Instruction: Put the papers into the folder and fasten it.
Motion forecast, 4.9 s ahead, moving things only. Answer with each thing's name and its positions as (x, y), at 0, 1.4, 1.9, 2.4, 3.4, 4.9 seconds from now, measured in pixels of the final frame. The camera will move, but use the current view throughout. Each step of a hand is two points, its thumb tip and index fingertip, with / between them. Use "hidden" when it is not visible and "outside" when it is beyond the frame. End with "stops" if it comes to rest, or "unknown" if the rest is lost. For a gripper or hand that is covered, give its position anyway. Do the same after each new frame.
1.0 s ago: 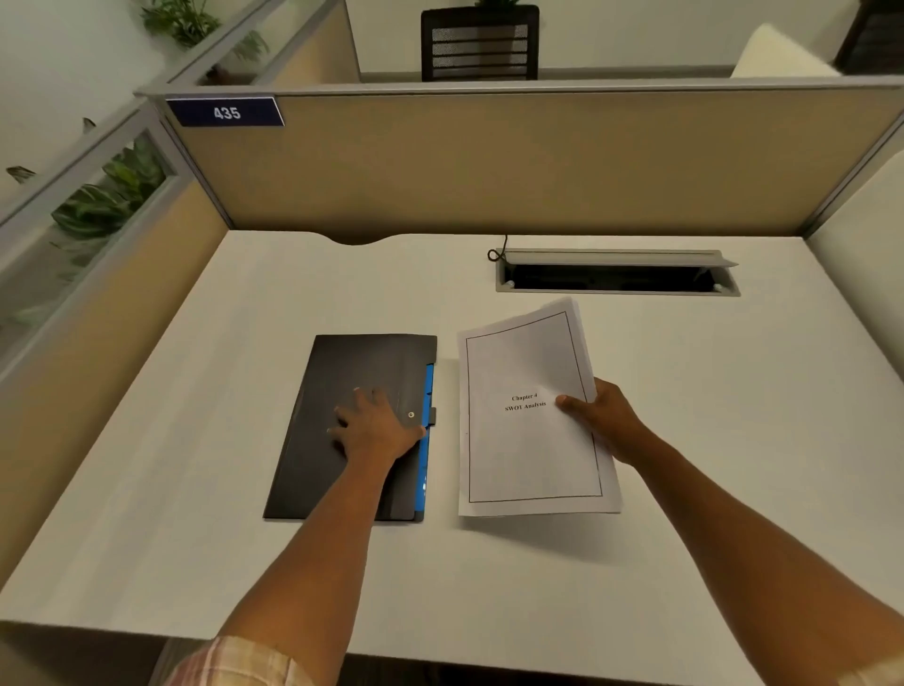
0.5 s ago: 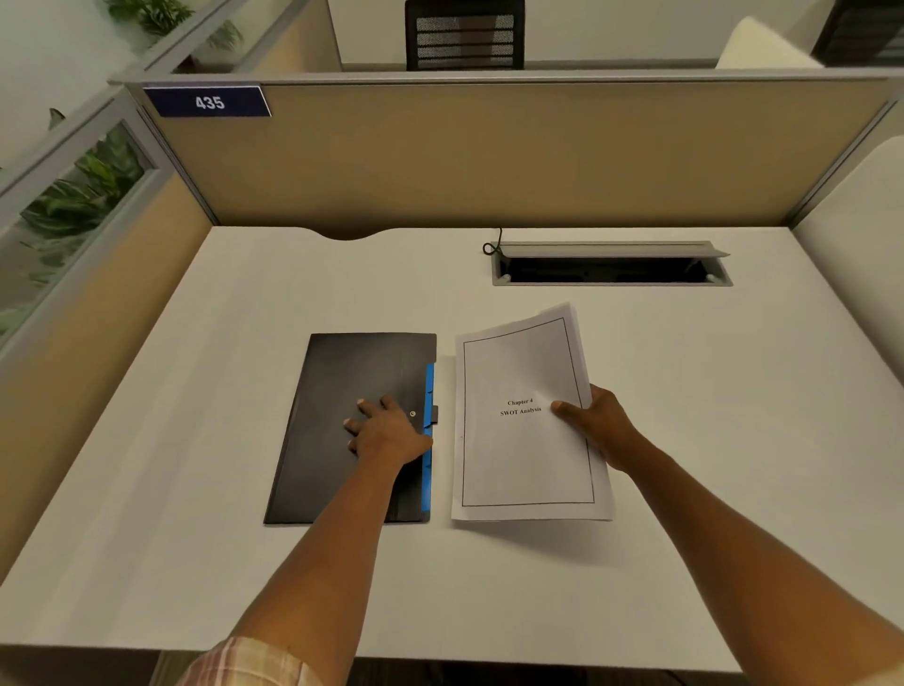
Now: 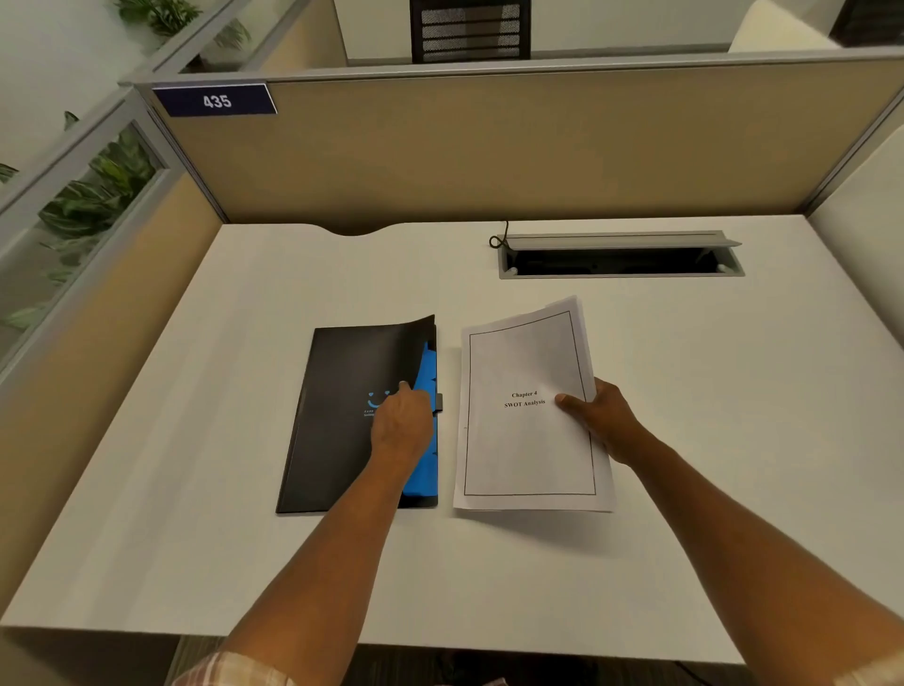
black folder with blue dividers: (363, 414) (348, 409) (338, 412) (327, 400) (351, 391) (356, 389)
white printed papers: (530, 409) (485, 390) (430, 385) (402, 386) stops
left hand: (423, 411)/(419, 404) (382, 405)/(384, 360) (379, 401)/(375, 357) (379, 387)/(369, 348) (412, 397)/(404, 355) (410, 391)/(402, 355)
right hand: (557, 398)/(561, 389) (516, 380)/(521, 369) (460, 371)/(469, 361) (431, 376)/(441, 363) (445, 373)/(447, 371) (427, 405)/(435, 389)

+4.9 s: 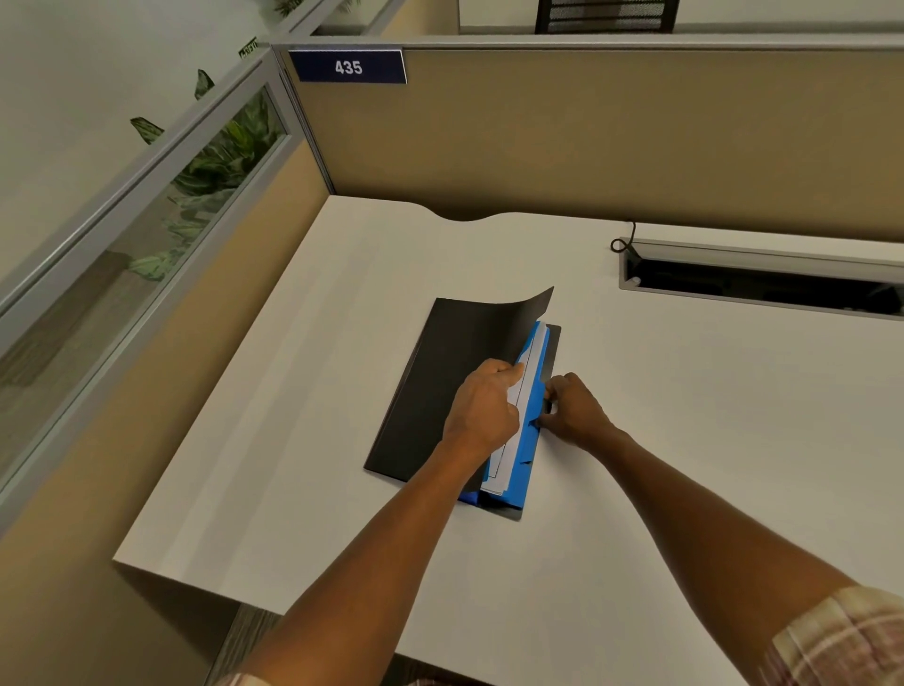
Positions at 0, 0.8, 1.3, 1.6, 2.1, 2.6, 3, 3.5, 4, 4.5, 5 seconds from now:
black folder with blue dividers: (463, 396) (473, 401) (473, 401) (472, 401) (471, 401) (471, 401) (476, 400) (499, 375) (528, 308) (539, 292) (536, 294)
left hand: (521, 408)/(516, 366) (521, 440)/(519, 403) (515, 450)/(513, 401) (512, 450)/(519, 398) (514, 450)/(521, 399) (460, 410)/(448, 376) (407, 388)/(395, 388) (429, 376)/(425, 355) (464, 313)/(458, 297) (481, 295)/(472, 274) (525, 320)/(516, 289)
right hand: (530, 421)/(541, 405) (559, 418)/(559, 403) (552, 428)/(532, 402) (552, 435)/(529, 405) (543, 441)/(531, 407) (549, 441)/(550, 420) (541, 419)/(553, 411) (568, 391)/(580, 375) (594, 310)/(601, 301) (590, 303)/(606, 289) (551, 319)/(579, 291)

